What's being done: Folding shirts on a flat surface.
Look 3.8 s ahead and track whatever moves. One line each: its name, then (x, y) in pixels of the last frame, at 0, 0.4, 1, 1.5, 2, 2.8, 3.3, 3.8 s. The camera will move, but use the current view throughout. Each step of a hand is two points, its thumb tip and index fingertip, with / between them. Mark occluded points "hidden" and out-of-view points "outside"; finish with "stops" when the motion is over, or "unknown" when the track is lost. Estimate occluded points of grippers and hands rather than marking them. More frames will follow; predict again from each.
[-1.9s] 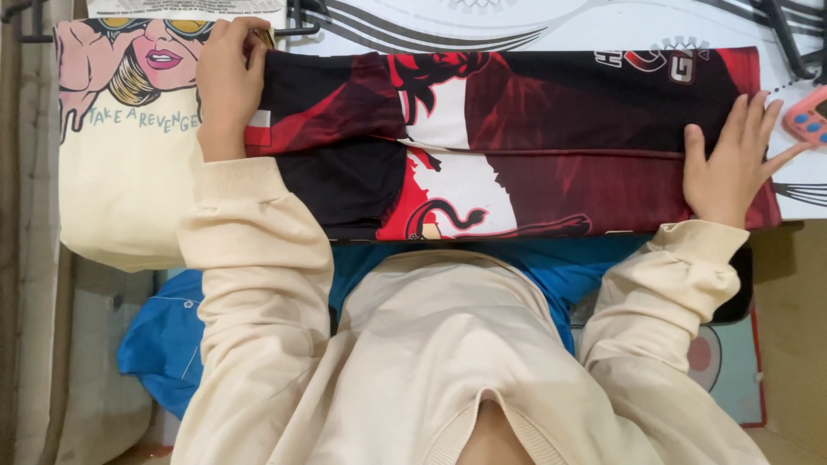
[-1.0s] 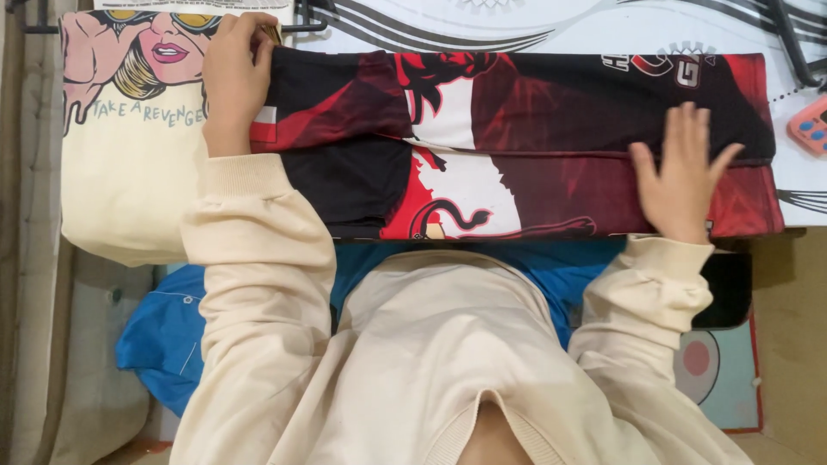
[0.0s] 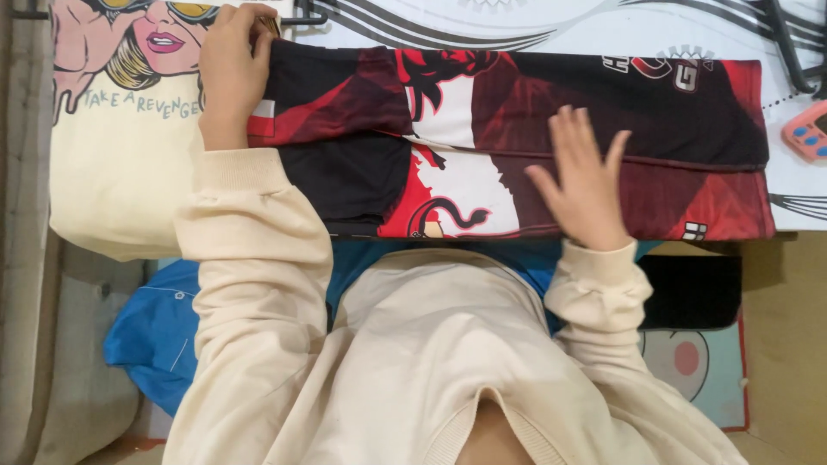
left hand: (267, 34)/(270, 16) (268, 33)/(273, 13) (278, 32)/(275, 17) (291, 32)/(281, 30) (289, 32)/(281, 27) (284, 35)/(279, 12) stops
right hand: (531, 171)/(560, 117) (629, 129)/(683, 86) (486, 215)/(463, 133) (530, 112)/(539, 54) (685, 61)/(726, 16) (701, 61)/(744, 12) (671, 74)/(725, 14) (651, 89)/(710, 29)

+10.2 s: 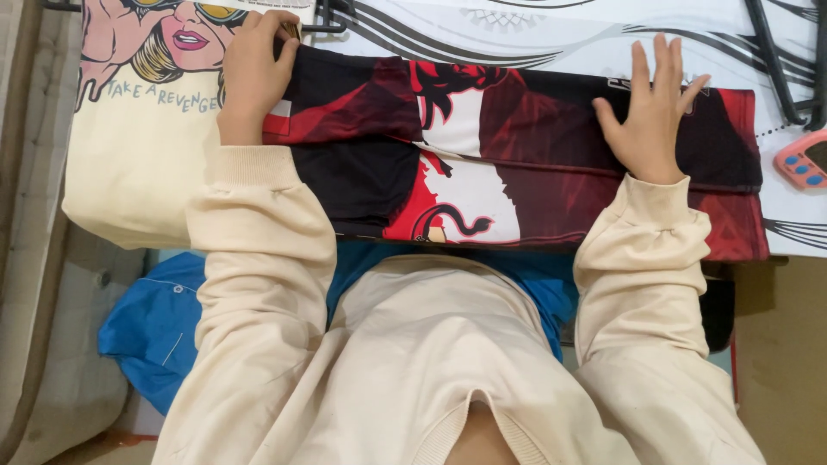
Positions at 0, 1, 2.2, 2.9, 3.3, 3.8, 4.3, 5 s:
right hand: (597, 102)/(636, 48) (563, 127)/(589, 70) (620, 93)/(634, 62) (611, 93)/(627, 76) (614, 94)/(632, 64) (616, 95)/(627, 90) (582, 107)/(609, 60) (605, 100)/(647, 62)

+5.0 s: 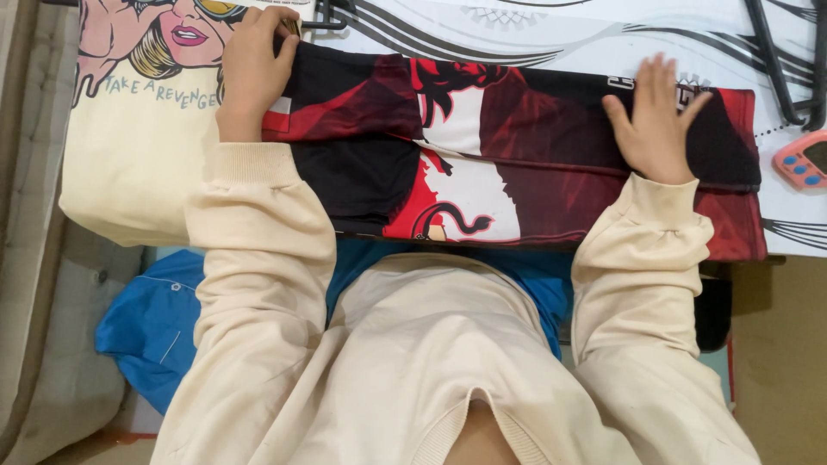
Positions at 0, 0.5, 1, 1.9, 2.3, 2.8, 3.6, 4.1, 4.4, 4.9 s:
right hand: (607, 98)/(648, 60) (590, 108)/(618, 66) (586, 110)/(625, 65) (595, 105)/(633, 64) (593, 104)/(627, 62) (594, 107)/(631, 65) (636, 97)/(689, 76) (620, 102)/(658, 68) (659, 98)/(708, 82) (622, 104)/(653, 71)

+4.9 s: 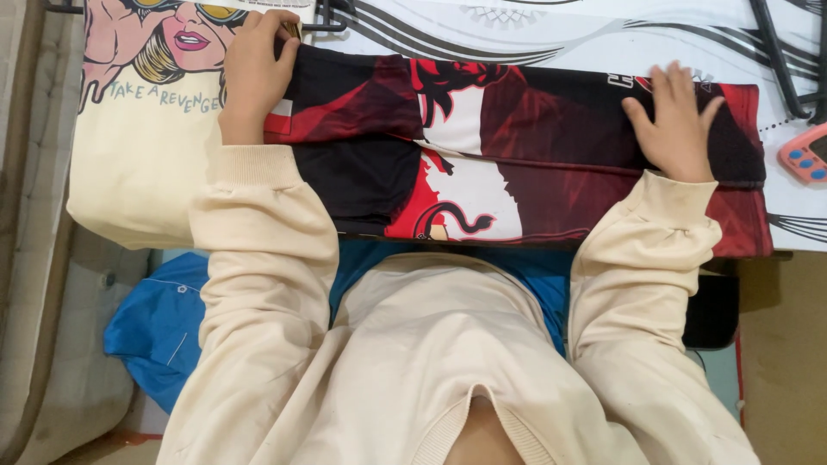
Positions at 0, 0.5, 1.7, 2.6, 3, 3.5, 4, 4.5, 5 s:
right hand: (627, 102)/(658, 68) (642, 101)/(690, 72) (641, 100)/(687, 72) (635, 101)/(681, 66) (570, 141)/(617, 91) (549, 173)/(582, 120) (650, 157)/(705, 125) (639, 150)/(687, 111) (640, 139)/(687, 99)

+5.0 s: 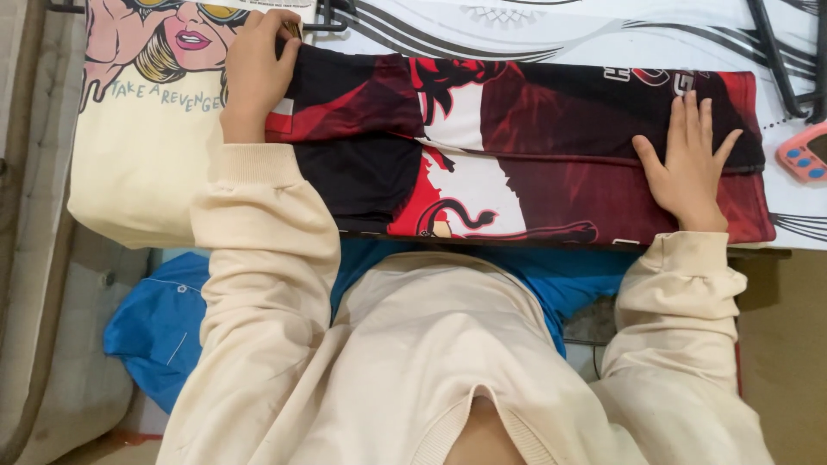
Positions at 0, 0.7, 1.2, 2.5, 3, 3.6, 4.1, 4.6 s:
red and black printed jersey: (508, 150) (509, 149) (507, 148) (508, 148) (514, 136) (513, 136) (515, 127) (515, 127)
left hand: (296, 40)/(293, 20) (303, 39)/(296, 23) (314, 54)/(301, 34) (302, 34)/(287, 24) unknown
right hand: (636, 138)/(682, 98) (641, 131)/(684, 91) (642, 131)/(686, 91) (642, 131)/(686, 91) (653, 129)/(697, 90) (479, 129)/(492, 72) (612, 124)/(645, 80) (534, 119)/(564, 63)

